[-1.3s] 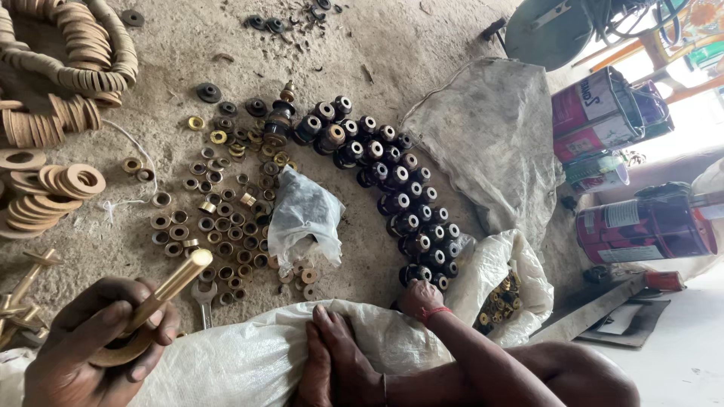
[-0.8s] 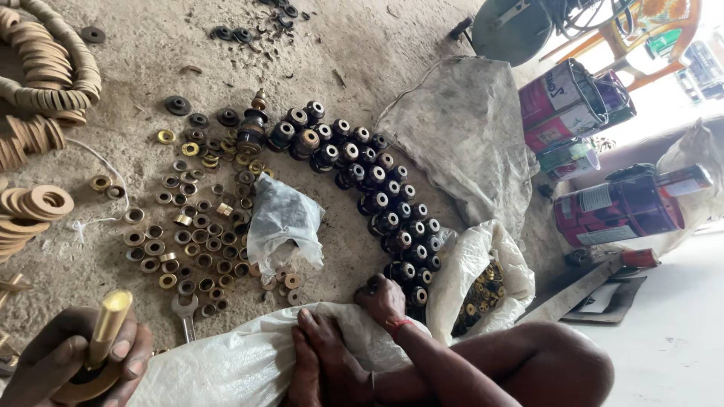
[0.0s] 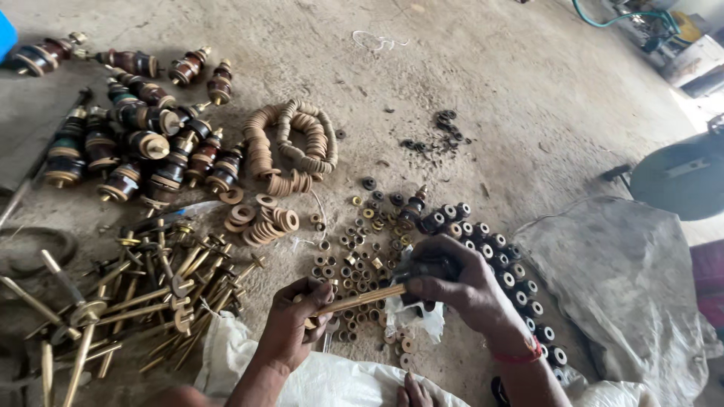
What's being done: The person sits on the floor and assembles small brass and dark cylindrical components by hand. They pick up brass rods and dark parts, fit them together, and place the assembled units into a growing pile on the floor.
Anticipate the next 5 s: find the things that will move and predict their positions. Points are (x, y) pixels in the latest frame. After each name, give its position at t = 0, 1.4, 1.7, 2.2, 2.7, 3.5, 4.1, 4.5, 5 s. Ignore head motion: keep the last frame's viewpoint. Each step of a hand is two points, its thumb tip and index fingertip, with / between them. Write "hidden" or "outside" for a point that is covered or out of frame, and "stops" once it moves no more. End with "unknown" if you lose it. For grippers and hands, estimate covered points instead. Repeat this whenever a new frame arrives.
brass rod with flange: (351, 302) (247, 231) (283, 242) (316, 285) (328, 291) (320, 254) (340, 280) (338, 286) (344, 294)
dark ceramic insulator body: (441, 268) (303, 256) (349, 246) (382, 266) (404, 261) (302, 274) (323, 287) (321, 294) (328, 300)
dark ceramic collar: (415, 277) (237, 269) (261, 272) (287, 303) (294, 306) (281, 291) (295, 299) (294, 308) (300, 311)
large tan cork washer: hidden (297, 225) (340, 200) (302, 298) (306, 303) (292, 288) (305, 297) (303, 304) (310, 308)
left hand: (323, 291)/(321, 297) (223, 253)/(235, 245) (259, 261)/(267, 255) (266, 266)/(301, 257) (287, 269)/(315, 276) (290, 272)/(299, 254) (303, 266)/(316, 269) (300, 277)/(311, 277) (311, 281)/(319, 284)
right hand: (415, 284)/(412, 257) (292, 232)/(299, 229) (345, 222)/(345, 189) (353, 275)/(349, 204) (363, 272)/(372, 208) (325, 263)/(321, 248) (390, 348)/(400, 337) (382, 369)/(386, 335) (386, 361)/(380, 349)

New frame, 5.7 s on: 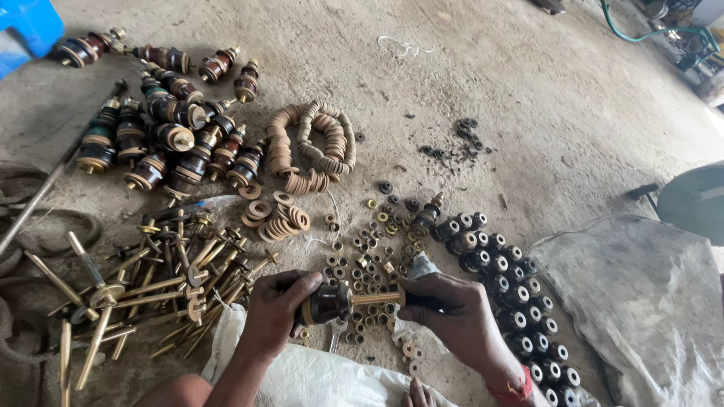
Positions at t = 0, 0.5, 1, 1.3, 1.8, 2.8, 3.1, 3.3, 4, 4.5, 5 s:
brass rod with flange: (350, 301) (349, 303) (336, 273) (260, 224) (291, 238) (327, 263) (323, 251) (329, 258) (344, 277) (358, 292) (356, 306)
dark ceramic insulator body: (331, 302) (332, 307) (319, 282) (254, 245) (280, 254) (314, 275) (308, 267) (314, 271) (327, 288) (340, 299) (337, 307)
dark ceramic collar: (297, 306) (298, 311) (288, 299) (248, 281) (263, 280) (295, 296) (290, 293) (294, 295) (302, 306) (312, 312) (306, 311)
large tan cork washer: (309, 306) (309, 311) (300, 293) (250, 270) (269, 272) (302, 289) (296, 285) (302, 288) (310, 299) (321, 307) (315, 311)
small tan washer: (402, 297) (395, 295) (307, 248) (260, 223) (291, 238) hidden hidden hidden hidden hidden hidden
brass cap washer: hidden hidden hidden hidden (382, 233) (362, 246) (325, 249) (331, 255) (350, 275) (365, 292) (364, 307)
small black rubber seal: hidden hidden hidden hidden hidden hidden hidden hidden (425, 317) (403, 282) (405, 307)
left hand: (314, 279)/(320, 287) (313, 283)/(318, 281) (293, 268)/(303, 271) (226, 245)/(246, 239) (248, 244)/(263, 239) (293, 263)/(302, 262) (284, 260)/(294, 257) (287, 259)/(299, 259) (306, 271)/(314, 276) (323, 277)/(325, 288) (321, 285)/(325, 288)
right hand: (405, 316)/(402, 286) (391, 315)/(387, 287) (424, 251)/(401, 245) (366, 286)/(361, 286) (382, 240)/(380, 227) (377, 246)/(378, 233) (419, 283)/(408, 279) (416, 318)/(417, 308) (425, 313)/(424, 305) (412, 291)/(407, 267) (411, 324)/(410, 306)

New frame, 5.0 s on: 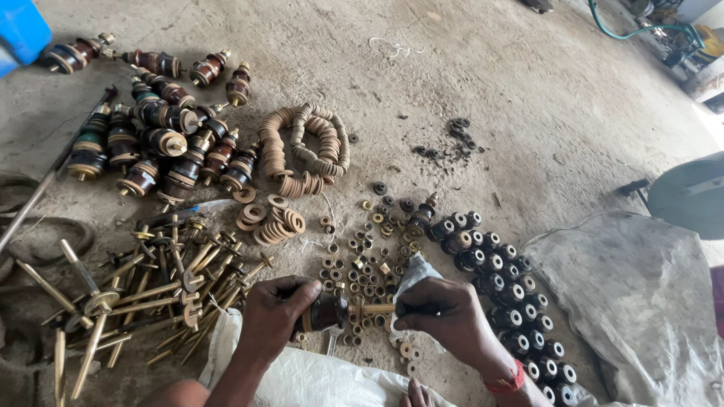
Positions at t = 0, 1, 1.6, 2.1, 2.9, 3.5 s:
brass rod with flange: (348, 310) (364, 331) (382, 371) (382, 378) (380, 376) (361, 334)
dark ceramic insulator body: (329, 311) (352, 331) (367, 373) (370, 378) (371, 376) (350, 338)
dark ceramic collar: (299, 315) hidden (338, 372) (343, 379) (345, 378) (328, 346)
large tan cork washer: (308, 315) hidden (347, 374) (351, 380) (354, 380) (336, 344)
brass cap washer: (356, 310) (373, 333) (394, 371) (392, 378) (392, 375) hidden
small black rubber seal: (397, 309) (397, 335) hidden hidden hidden hidden
left hand: (313, 289)/(317, 292) (344, 311)/(340, 314) (355, 345)/(355, 358) (357, 349)/(359, 360) (359, 350)/(359, 358) (333, 317)/(338, 320)
right hand: (403, 325)/(401, 307) (396, 342)/(400, 338) (413, 380)/(423, 369) (425, 402)/(420, 374) (414, 379)/(407, 378) (392, 291)/(392, 325)

